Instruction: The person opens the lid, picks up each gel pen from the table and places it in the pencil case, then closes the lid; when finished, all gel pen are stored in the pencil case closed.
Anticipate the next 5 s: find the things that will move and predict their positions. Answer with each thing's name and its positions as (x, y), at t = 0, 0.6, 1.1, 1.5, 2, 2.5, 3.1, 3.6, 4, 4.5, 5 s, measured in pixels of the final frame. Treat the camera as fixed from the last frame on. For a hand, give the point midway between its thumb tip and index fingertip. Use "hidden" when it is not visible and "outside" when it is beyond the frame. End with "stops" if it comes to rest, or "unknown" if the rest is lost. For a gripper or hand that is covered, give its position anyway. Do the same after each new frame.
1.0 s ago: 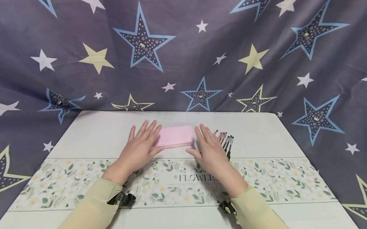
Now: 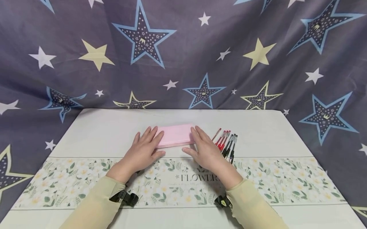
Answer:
pink pencil case: (173, 135) (174, 134) (175, 137) (176, 137) (176, 137) (177, 138) (180, 137) stops
left hand: (160, 142) (160, 141) (163, 143) (164, 144) (165, 144) (166, 145) (170, 146) unknown

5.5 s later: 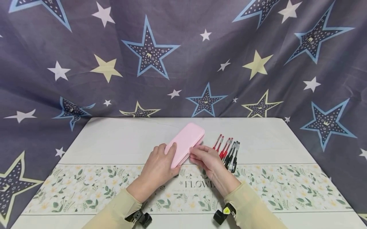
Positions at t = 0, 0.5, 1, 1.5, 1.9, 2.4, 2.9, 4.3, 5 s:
pink pencil case: (185, 144) (185, 147) (186, 147) (185, 148) (185, 150) (182, 151) (180, 149) (174, 147) (173, 147)
left hand: (174, 155) (174, 156) (176, 154) (175, 153) (174, 149) (170, 145) (160, 138) (147, 134) (148, 133)
right hand: (187, 148) (187, 148) (187, 148) (187, 147) (187, 147) (192, 140) (197, 137) (218, 134) (233, 140)

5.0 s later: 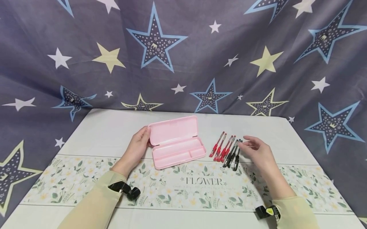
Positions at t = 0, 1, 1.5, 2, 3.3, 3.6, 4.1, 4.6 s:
black gel pen: (237, 157) (237, 157) (237, 157) (239, 156) (241, 163) (242, 163) (239, 161) (220, 152)
right hand: (237, 139) (237, 148) (235, 152) (234, 154) (239, 158) (244, 159) (245, 158) (227, 148)

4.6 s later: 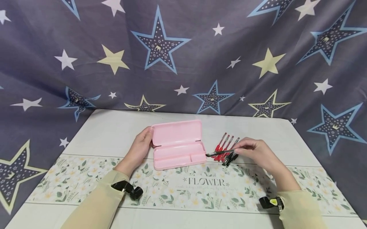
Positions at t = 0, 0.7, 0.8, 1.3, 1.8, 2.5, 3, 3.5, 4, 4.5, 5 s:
black gel pen: (223, 152) (185, 148) (183, 148) (175, 152) (176, 155) stops
right hand: (230, 149) (193, 146) (190, 146) (181, 149) (181, 152) (181, 155) (181, 155) (183, 149) (203, 142) (224, 139) (230, 142)

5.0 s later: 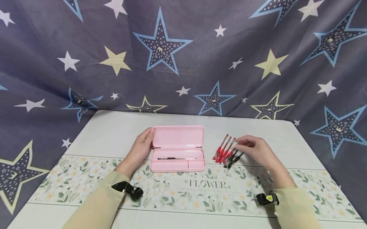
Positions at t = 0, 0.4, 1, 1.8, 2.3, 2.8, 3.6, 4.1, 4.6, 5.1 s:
black gel pen: (239, 156) (239, 156) (239, 156) (239, 157) (241, 158) (241, 160) (242, 155) (240, 149) (239, 145) (233, 143)
right hand: (231, 144) (233, 148) (238, 149) (240, 152) (239, 154) (239, 157) (241, 154) (241, 148) (240, 145) (235, 143)

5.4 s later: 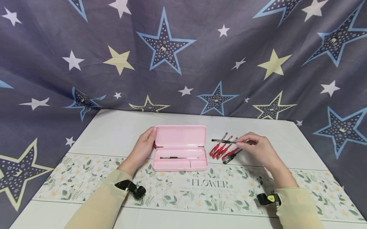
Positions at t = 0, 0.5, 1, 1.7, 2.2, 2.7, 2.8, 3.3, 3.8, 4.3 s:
black gel pen: (230, 142) (217, 142) (201, 141) (182, 147) (180, 153) stops
right hand: (232, 142) (219, 142) (203, 140) (185, 147) (182, 153) stops

